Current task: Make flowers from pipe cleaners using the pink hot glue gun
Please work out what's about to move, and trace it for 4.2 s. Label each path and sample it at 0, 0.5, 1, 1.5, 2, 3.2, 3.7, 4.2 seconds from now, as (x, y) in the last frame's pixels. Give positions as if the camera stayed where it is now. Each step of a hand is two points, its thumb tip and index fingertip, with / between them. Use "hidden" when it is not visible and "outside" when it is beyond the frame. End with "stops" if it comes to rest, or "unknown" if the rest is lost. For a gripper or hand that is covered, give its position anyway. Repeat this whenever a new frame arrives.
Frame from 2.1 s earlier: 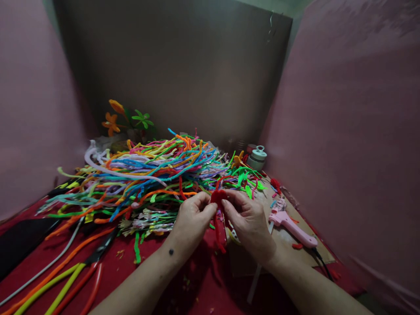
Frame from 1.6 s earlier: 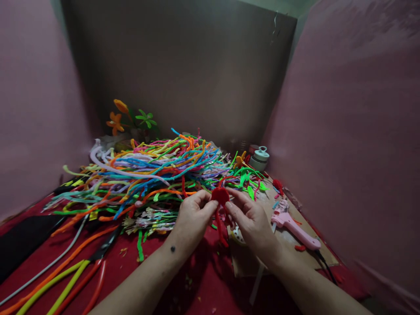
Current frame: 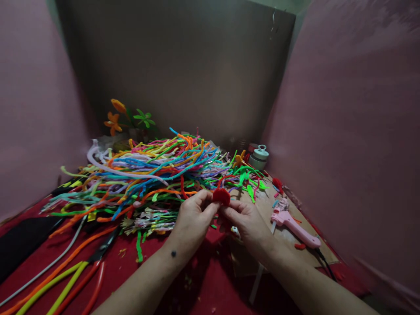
left hand: (223, 202)/(221, 205) (217, 200)/(218, 193) (215, 201)/(219, 197) (222, 200)/(218, 197) (221, 201)/(219, 197) (213, 204)/(217, 203) (215, 205)/(218, 204) (213, 202)/(215, 203)
right hand: (220, 206)/(219, 217) (224, 209)/(221, 219) (228, 210)/(222, 219) (230, 209)/(221, 210) (230, 207)/(220, 203) (224, 209)/(223, 219) (222, 212)/(220, 221) (224, 207)/(232, 225)

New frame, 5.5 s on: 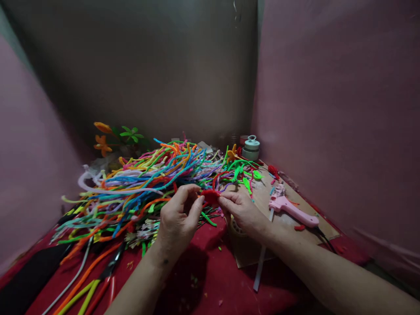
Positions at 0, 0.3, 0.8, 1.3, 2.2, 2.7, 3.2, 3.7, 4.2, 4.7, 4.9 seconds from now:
left hand: (203, 199)/(201, 193) (197, 197)/(198, 198) (195, 196)/(196, 198) (203, 192)/(199, 193) (214, 199)/(213, 198) (211, 201)/(210, 201) (214, 199)/(215, 203) (216, 201)/(217, 203) (212, 201)/(217, 199) (212, 208)/(218, 209) (213, 208)/(219, 214)
right hand: (218, 199)/(221, 211) (212, 198)/(215, 211) (209, 201)/(215, 213) (214, 194)/(218, 208) (213, 199)/(221, 215) (214, 198)/(219, 211) (214, 198)/(214, 208) (215, 209)/(216, 217) (215, 204)/(213, 188) (222, 198)/(216, 199) (222, 195)/(217, 197)

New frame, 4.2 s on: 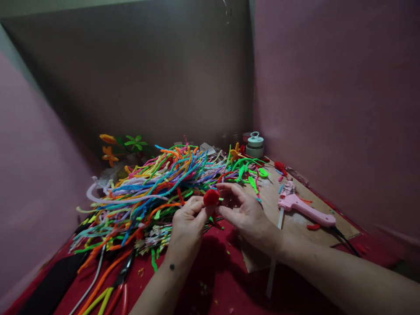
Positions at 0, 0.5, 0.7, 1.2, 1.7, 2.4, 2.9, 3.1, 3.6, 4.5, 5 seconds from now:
red pipe cleaner petal: (211, 198) (217, 206) (218, 204) (220, 200) (222, 202) (221, 204) (220, 201) (212, 194) (219, 198) (223, 203) (221, 203)
left hand: (215, 204)/(221, 202) (216, 211)/(223, 211) (217, 211)/(225, 217) (216, 211)/(217, 200) (217, 210)/(221, 210) (220, 212)/(220, 223) (220, 211)/(221, 218) (217, 206)/(217, 215) (215, 208)/(218, 210) (207, 212)/(213, 204) (206, 213)/(212, 204)
right hand: (219, 208)/(215, 191) (225, 202)/(218, 203) (225, 198)/(220, 200) (229, 192)/(226, 195) (230, 194)/(224, 197) (228, 197)/(223, 202) (227, 193)/(222, 192) (227, 189)/(223, 184) (222, 199)/(219, 191) (230, 206)/(227, 201) (230, 206)/(226, 201)

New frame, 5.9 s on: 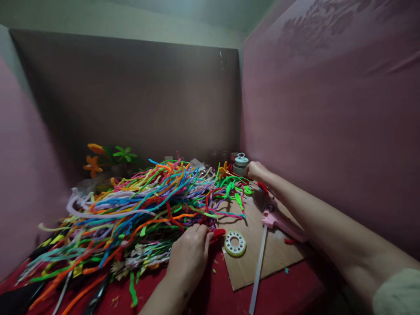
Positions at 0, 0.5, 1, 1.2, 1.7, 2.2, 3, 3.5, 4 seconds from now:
red pipe cleaner petal: (217, 234) (212, 226) (205, 208) (210, 218) (202, 218) (200, 222) (203, 215) stops
red pipe cleaner petal: hidden hidden (227, 186) (213, 205) (215, 217) (211, 231) (212, 241) stops
left hand: (208, 232)/(208, 239) (203, 228)/(206, 232) (200, 219)/(202, 213) (207, 222)/(210, 216) (202, 220)/(200, 228) (198, 218)/(201, 213) (210, 222)/(208, 232) stops
right hand: (243, 171)/(244, 169) (246, 177)/(248, 173) (230, 183)/(230, 187) (215, 213)/(213, 216) (212, 218)/(213, 218) (210, 237)/(206, 237) (214, 200)/(208, 198) (242, 181)/(242, 178) (244, 179)/(245, 175)

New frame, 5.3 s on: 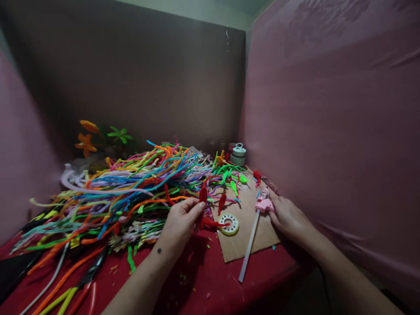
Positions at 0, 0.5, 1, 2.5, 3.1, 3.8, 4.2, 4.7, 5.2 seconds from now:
red pipe cleaner petal: (203, 195) (198, 192) (178, 183) (199, 209) (197, 209) (198, 207) (196, 195) (184, 188) (178, 188)
pink hot glue gun: (266, 204) (271, 176) hidden (213, 186) (214, 185) (220, 183) (228, 177) (227, 181) (226, 192)
left hand: (209, 203)/(206, 211) (202, 199)/(203, 207) (190, 192)/(186, 198) (216, 216)/(220, 236) (215, 215)/(223, 233) (218, 210)/(222, 235) (211, 205)/(212, 206) (194, 193)/(193, 198) (182, 191)/(183, 197)
right hand: (271, 209)/(267, 193) (266, 192)/(267, 196) unknown

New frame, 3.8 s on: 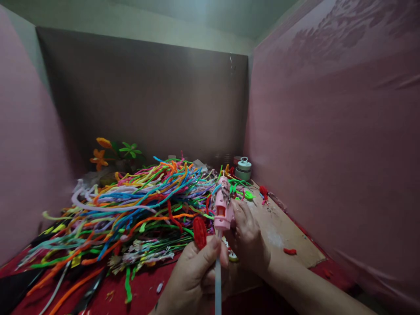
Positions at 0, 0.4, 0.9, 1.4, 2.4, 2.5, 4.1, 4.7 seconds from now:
red pipe cleaner petal: (199, 232) (198, 217) (188, 207) (181, 207) (191, 208) stops
pink hot glue gun: (222, 208) (233, 199) (236, 203) (235, 215) (235, 219) stops
left hand: (221, 237)/(225, 266) (213, 229)/(215, 229) (197, 214)/(196, 218) (186, 211)/(186, 217) (193, 213)/(192, 222) stops
right hand: (229, 222)/(229, 199) (229, 209)/(229, 213) (227, 217)/(222, 222) (228, 232)/(221, 236) (226, 238)/(227, 250) (225, 238)/(228, 249) (225, 240)/(225, 245) (225, 234)/(219, 228)

